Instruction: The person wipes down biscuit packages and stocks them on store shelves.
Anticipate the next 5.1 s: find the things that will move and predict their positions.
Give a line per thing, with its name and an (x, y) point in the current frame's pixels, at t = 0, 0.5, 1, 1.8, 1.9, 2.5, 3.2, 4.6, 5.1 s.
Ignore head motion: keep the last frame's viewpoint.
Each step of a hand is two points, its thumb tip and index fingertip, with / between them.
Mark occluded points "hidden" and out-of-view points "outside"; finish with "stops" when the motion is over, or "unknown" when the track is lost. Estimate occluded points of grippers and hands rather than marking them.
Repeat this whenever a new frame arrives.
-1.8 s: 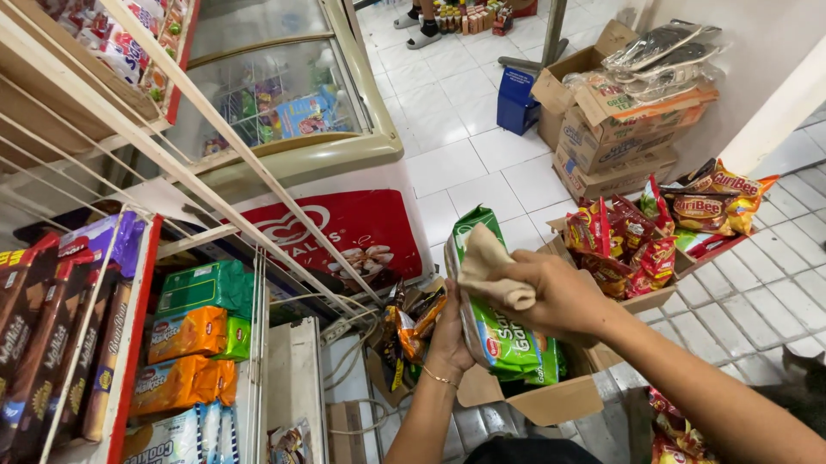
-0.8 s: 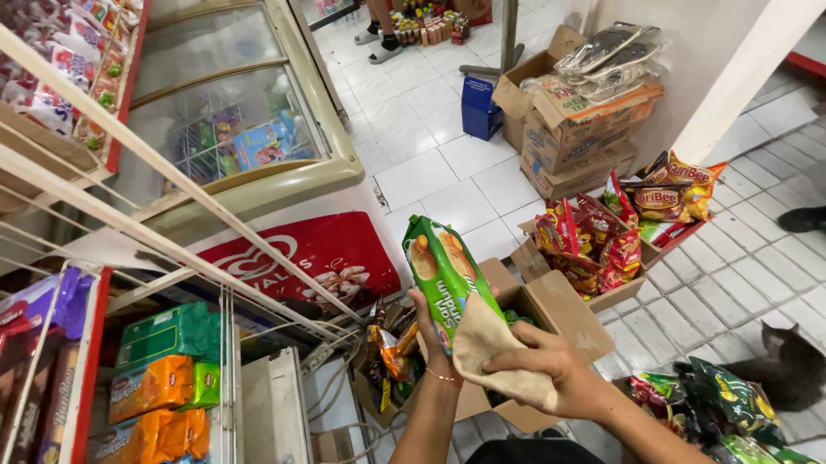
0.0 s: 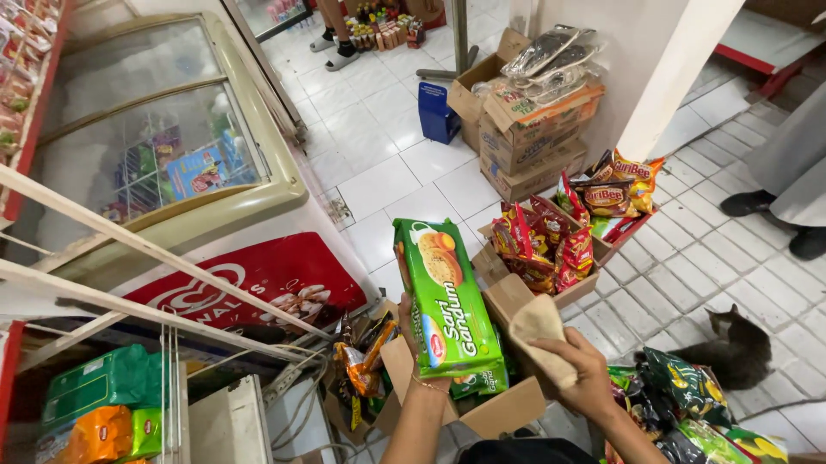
green Sari Gandum biscuit pack: (445, 298) (470, 319) (476, 334) (477, 331) (464, 326) (467, 337) (439, 346) (432, 331) (438, 322)
beige wiping cloth: (542, 338) (492, 341) (532, 246) (532, 328) (527, 332) (530, 356) (497, 350) (550, 312) (492, 405)
left hand: (402, 292)/(436, 268) (430, 300)/(472, 276) (437, 310)/(475, 294) (442, 319)/(463, 303) (430, 316)/(455, 303) (425, 324)/(442, 305) (397, 331)/(426, 315) (397, 329)/(420, 303) (405, 324)/(446, 293)
right hand: (536, 363)/(534, 341) (507, 374)/(493, 349) (520, 256)/(522, 238) (515, 324)/(511, 294) (514, 347)/(507, 329) (525, 374)/(516, 346) (491, 361)/(479, 330) (534, 341)/(539, 307) (498, 445)/(478, 430)

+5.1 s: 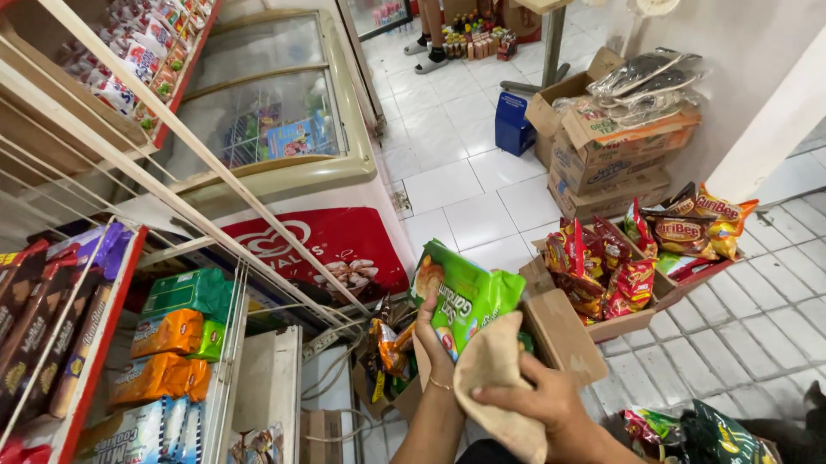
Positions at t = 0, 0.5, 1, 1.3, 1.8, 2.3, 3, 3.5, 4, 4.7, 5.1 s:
green Sari Gandum biscuit pack: (465, 299) (470, 298) (453, 296) (458, 319) (468, 283) (489, 286) (513, 325) (493, 332) (477, 341) (470, 362) (473, 372)
beige wiping cloth: (497, 380) (562, 320) (537, 335) (522, 345) (512, 357) (617, 333) (550, 298) (548, 258) (529, 261) (476, 281) (469, 295)
left hand: (435, 293)/(479, 275) (433, 288)/(472, 270) (425, 294)/(450, 273) (432, 312)/(456, 288) (438, 282)/(474, 251) (466, 283)/(483, 264) (499, 331)/(498, 283) (490, 346)/(478, 281) (475, 361)/(459, 285) (468, 370)/(457, 302) (486, 385)/(475, 326)
right hand: (495, 419)/(478, 396) (549, 323)/(557, 298) (525, 342)/(529, 313) (503, 370)/(501, 341) (501, 388)/(493, 361) (611, 374)/(605, 346) (553, 332)/(539, 300) (557, 290)/(539, 264) (535, 294)/(520, 268) (492, 310)/(468, 287) (499, 334)/(467, 304)

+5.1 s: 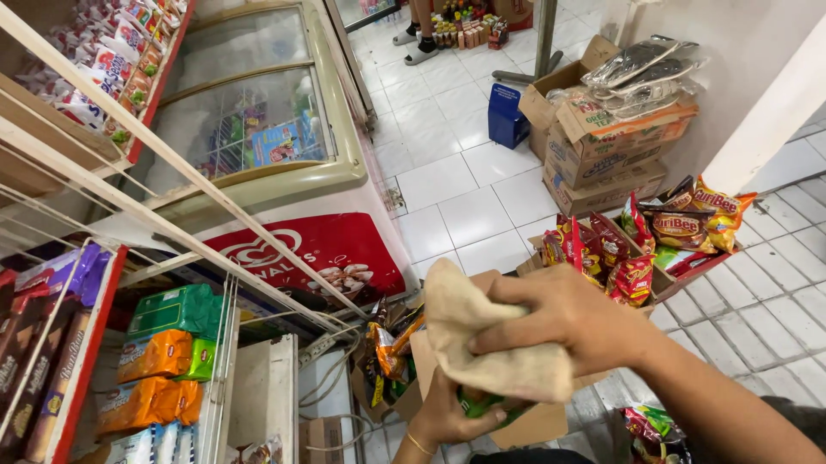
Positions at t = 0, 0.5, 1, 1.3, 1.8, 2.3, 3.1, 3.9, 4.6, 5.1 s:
green Sari Gandum biscuit pack: (484, 401) (470, 409) (515, 383) (493, 383) (469, 350) (466, 336) (515, 345) (521, 359) (501, 340) (502, 332)
beige wiping cloth: (484, 335) (522, 375) (566, 334) (557, 313) (544, 369) (587, 370) (577, 324) (587, 318) (537, 338) (572, 433)
left hand: (499, 415)/(485, 350) (492, 425)/(498, 377) (487, 425)/(475, 336) (476, 407)/(477, 332) (450, 362)/(450, 313) (451, 350)/(453, 308) (460, 332)/(481, 297) (469, 346)/(512, 315) (459, 333)/(490, 315) (463, 330)/(487, 310)
right hand: (519, 379)/(482, 347) (573, 416)/(530, 393) (582, 360)/(560, 345) (563, 320)/(545, 297) (536, 372)/(527, 350) (574, 371)/(571, 353) (562, 348)/(558, 314) (576, 356)/(575, 311) (532, 387)/(518, 356) outside/(564, 455)

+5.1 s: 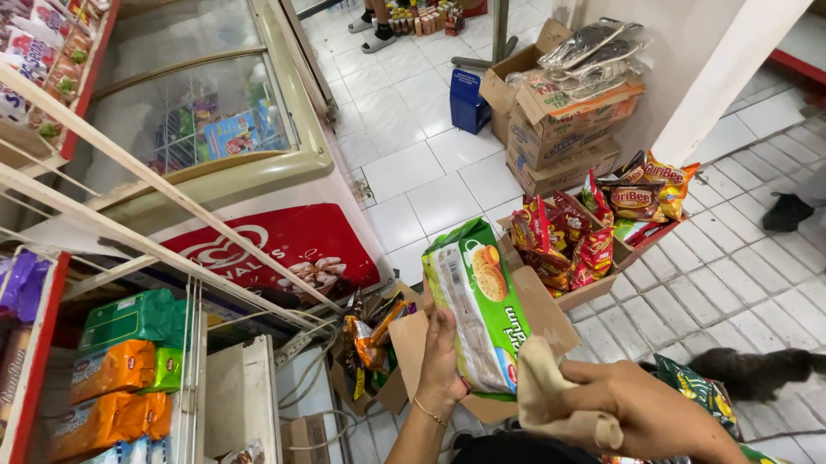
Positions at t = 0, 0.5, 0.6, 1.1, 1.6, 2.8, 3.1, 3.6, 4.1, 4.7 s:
green Sari Gandum biscuit pack: (480, 309) (507, 328) (517, 349) (510, 367) (503, 373) (507, 370) (500, 369) (490, 364) (482, 358) (483, 343)
beige wiping cloth: (555, 397) (522, 400) (518, 372) (533, 322) (553, 311) (506, 352) (507, 300) (523, 268) (544, 287) (546, 284)
left hand: (443, 310)/(464, 290) (461, 322)/(506, 317) (463, 328)/(518, 334) (452, 328)/(512, 332) (443, 352)/(518, 344) (468, 335)/(510, 337) (456, 330)/(489, 317) (445, 329)/(507, 332) (410, 333)/(495, 303) (424, 323)/(487, 303)
right hand: (575, 445)/(549, 419) (558, 434)/(521, 408) (548, 412)/(519, 386) (552, 359)/(533, 333) (558, 344)/(543, 317) (537, 378)/(509, 356) (529, 326)/(506, 307) (515, 285)/(514, 267) (534, 302)/(536, 282) (531, 281)/(531, 264)

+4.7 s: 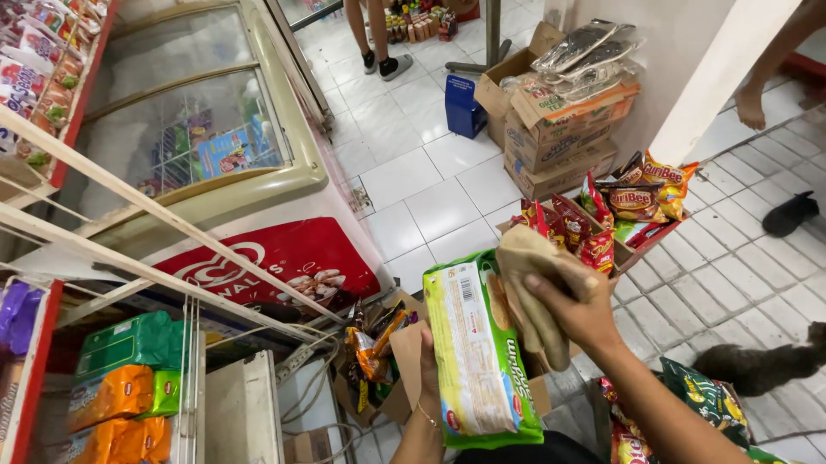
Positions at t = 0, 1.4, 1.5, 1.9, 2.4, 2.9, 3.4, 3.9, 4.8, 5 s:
green Sari Gandum biscuit pack: (480, 348) (448, 312) (439, 310) (425, 309) (432, 311) (421, 307) (431, 304) (412, 284) (425, 286) (422, 293)
beige wiping cloth: (542, 286) (552, 333) (539, 335) (520, 340) (505, 355) (490, 402) (526, 333) (487, 369) (538, 310) (551, 309)
left hand: (420, 330)/(484, 307) (410, 307)/(438, 283) (406, 312)/(432, 288) (383, 319)/(404, 289) (383, 314)/(403, 287) (370, 312)/(386, 283) (381, 306)/(405, 272) (369, 300)/(390, 265) (393, 301)/(417, 269) (394, 310)/(414, 278)
right hand: (527, 283)/(526, 266) (539, 351)/(536, 328) (524, 347)/(522, 321) (509, 372)/(504, 340) (495, 391)/(491, 355) (499, 442)/(476, 411) (513, 334)/(515, 315) (474, 386)/(469, 366) (523, 336)/(525, 310) (529, 326)/(531, 300)

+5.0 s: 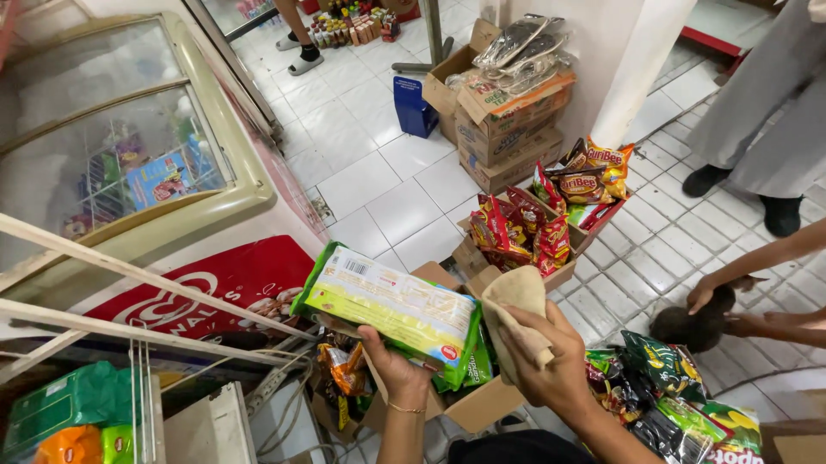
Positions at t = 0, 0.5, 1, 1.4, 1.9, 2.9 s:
green Sari Gandum biscuit pack: (390, 311) (390, 319) (438, 353) (456, 371) (452, 365) (459, 344)
beige wiping cloth: (518, 316) (481, 403) (450, 341) (444, 285) (378, 112) (495, 317)
left hand: (361, 334)/(380, 294) (350, 336)/(373, 296) (383, 333)/(423, 302) (401, 343)/(448, 329) (393, 345)/(438, 319) (455, 340)/(402, 309)
right hand: (498, 336)/(498, 309) (486, 430)/(461, 404) (471, 376)/(451, 361) (446, 317)/(441, 294) (364, 153)/(357, 110) (484, 334)/(465, 328)

